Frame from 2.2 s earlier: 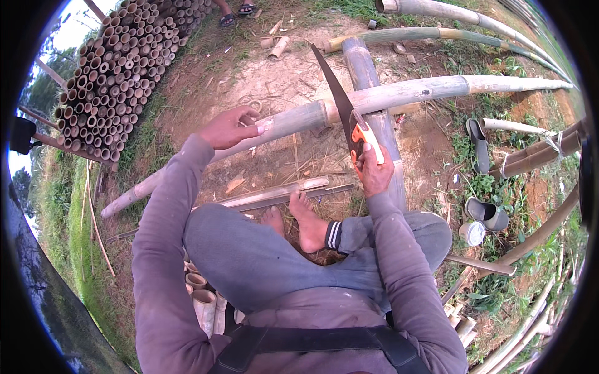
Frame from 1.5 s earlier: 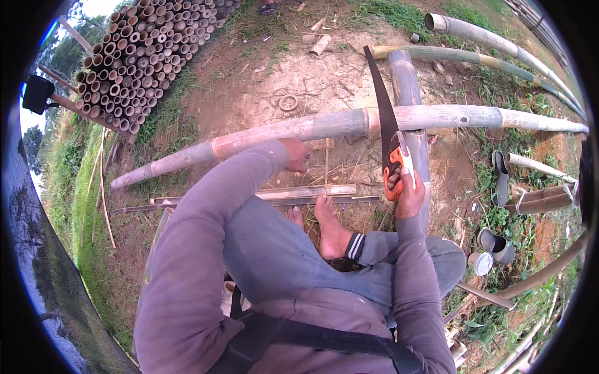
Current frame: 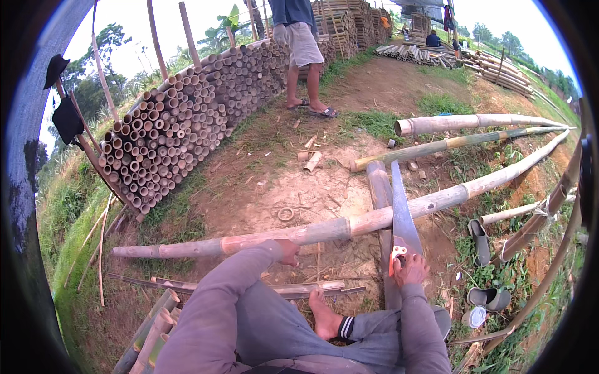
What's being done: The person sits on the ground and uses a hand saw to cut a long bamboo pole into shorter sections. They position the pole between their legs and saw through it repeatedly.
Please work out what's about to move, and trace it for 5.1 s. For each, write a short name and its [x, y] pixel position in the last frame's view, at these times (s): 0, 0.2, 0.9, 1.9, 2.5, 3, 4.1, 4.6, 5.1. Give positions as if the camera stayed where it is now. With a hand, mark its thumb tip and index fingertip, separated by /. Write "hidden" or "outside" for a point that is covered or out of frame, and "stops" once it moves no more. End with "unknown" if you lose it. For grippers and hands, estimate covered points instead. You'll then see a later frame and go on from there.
left hand: [295, 267]/[295, 253] [296, 267]/[296, 253] [292, 265]/[293, 252] [373, 223]/[375, 208] [376, 236]/[377, 230] [375, 268]/[389, 235] [354, 320]/[371, 306] [318, 272]/[327, 257] [320, 271]/[326, 255]
right hand: [396, 261]/[406, 258] [398, 259]/[405, 257] [394, 260]/[398, 260] [399, 227]/[400, 217] [402, 214]/[418, 173] [456, 169]/[437, 103] [492, 96]/[506, 105] [410, 257]/[417, 248] [418, 255]/[426, 252]

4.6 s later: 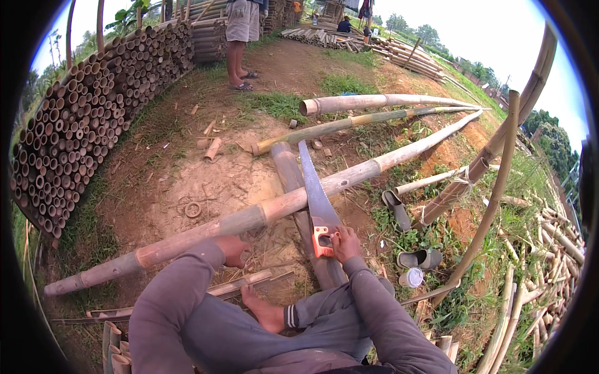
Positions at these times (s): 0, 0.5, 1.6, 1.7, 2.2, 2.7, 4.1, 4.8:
left hand: [244, 268]/[247, 249] [244, 266]/[245, 248] [236, 264]/[236, 246] [236, 264]/[235, 245] [233, 264]/[233, 244] stops

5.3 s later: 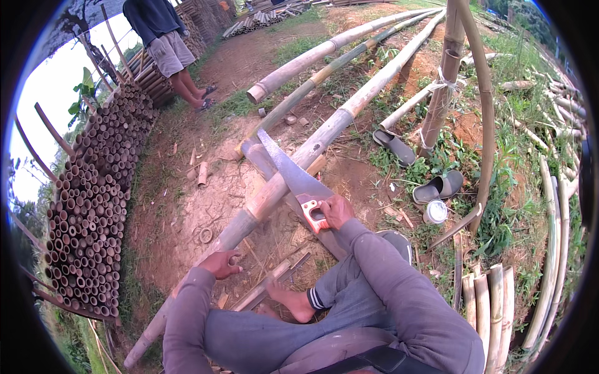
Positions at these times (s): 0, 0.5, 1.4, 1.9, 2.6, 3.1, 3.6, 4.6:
left hand: [241, 271]/[238, 253] [246, 273]/[242, 256] [250, 273]/[248, 260] [264, 255]/[268, 240] [264, 259]/[265, 242] [256, 261]/[256, 245] stops
right hand: [320, 207]/[322, 202] [320, 209]/[322, 203] [317, 215]/[318, 210] [320, 218]/[321, 212] stops

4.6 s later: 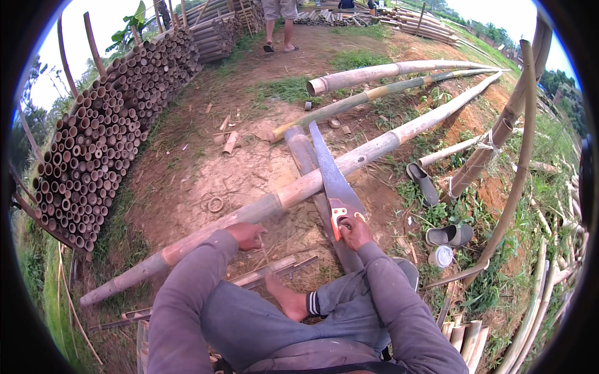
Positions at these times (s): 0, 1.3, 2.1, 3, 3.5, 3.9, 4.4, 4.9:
left hand: [263, 248]/[266, 232] [262, 247]/[264, 231] [261, 251]/[263, 235] [260, 247]/[263, 231] [254, 237]/[253, 219] [232, 233]/[226, 208] [238, 241]/[227, 210] [238, 239]/[228, 216]
right hand: [340, 228]/[342, 222] [341, 228]/[343, 223] [340, 232]/[342, 227] [340, 229]/[342, 223] [341, 239]/[342, 225] [343, 239]/[344, 225] [347, 238]/[346, 227] [348, 230]/[351, 222]

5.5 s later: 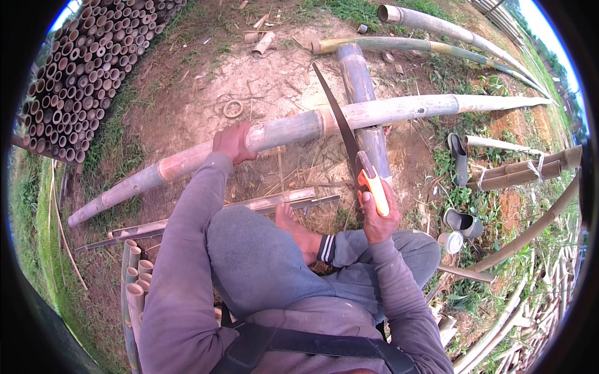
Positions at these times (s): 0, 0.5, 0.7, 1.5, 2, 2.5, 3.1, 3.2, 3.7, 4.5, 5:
hand saw with orange handle: [350, 142] [349, 145] [349, 144] [345, 136] [343, 136] [345, 135] [344, 136] [345, 135] [345, 138] [357, 170] [343, 129]
right hand: [366, 193]/[381, 177] [363, 196]/[377, 180] [366, 196]/[376, 179] [358, 183]/[367, 169] [350, 192]/[362, 176] [356, 191]/[365, 177] [352, 192]/[362, 179] [352, 191]/[362, 178] [359, 187]/[368, 171] [377, 228]/[386, 211] [361, 173]/[369, 160]

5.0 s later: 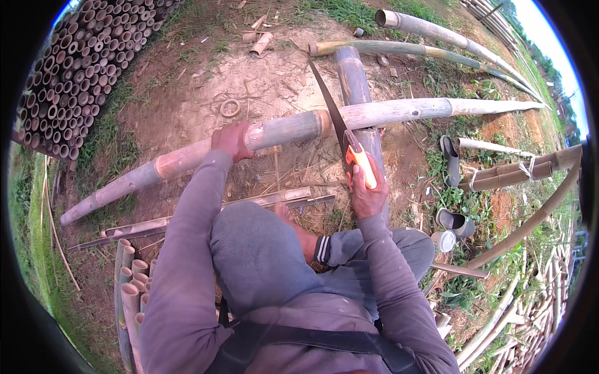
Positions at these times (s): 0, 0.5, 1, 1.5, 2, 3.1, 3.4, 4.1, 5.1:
hand saw with orange handle: [341, 129] [335, 114] [343, 140] [334, 112] [364, 183] [348, 152] [342, 133] [355, 135] [355, 135]
left hand: [250, 155]/[247, 126] [253, 155]/[248, 128] [253, 155]/[248, 128] [254, 155]/[248, 130] [252, 155]/[248, 126] [253, 155]/[248, 127] [254, 156]/[249, 126] [245, 156]/[243, 126] [257, 168]/[249, 140]
right hand: [357, 172]/[365, 160] [352, 153]/[358, 142] [363, 184]/[371, 169] [354, 134]/[359, 121] [388, 245]/[392, 235] [368, 201]/[374, 194] [361, 180]/[365, 176] [376, 173]/[383, 158] [395, 205]/[407, 193]

